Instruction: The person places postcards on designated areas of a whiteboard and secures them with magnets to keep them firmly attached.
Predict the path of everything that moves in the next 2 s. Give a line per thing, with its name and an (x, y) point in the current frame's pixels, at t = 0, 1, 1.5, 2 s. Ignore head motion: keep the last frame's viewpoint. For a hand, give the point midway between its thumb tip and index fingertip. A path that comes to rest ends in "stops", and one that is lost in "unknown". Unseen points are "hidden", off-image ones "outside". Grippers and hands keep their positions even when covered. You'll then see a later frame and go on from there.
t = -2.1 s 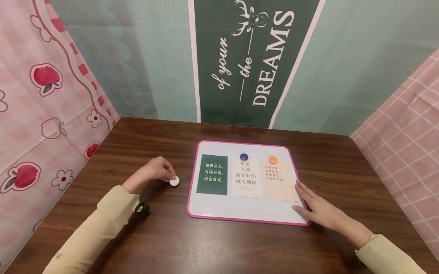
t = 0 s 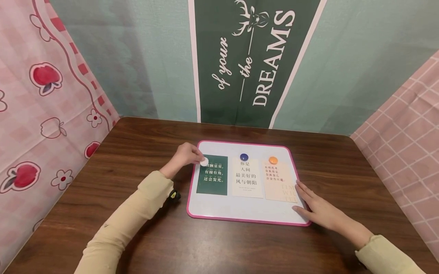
white round magnet: (204, 161) (211, 156) (214, 155) (215, 156)
left hand: (207, 160) (214, 153) stops

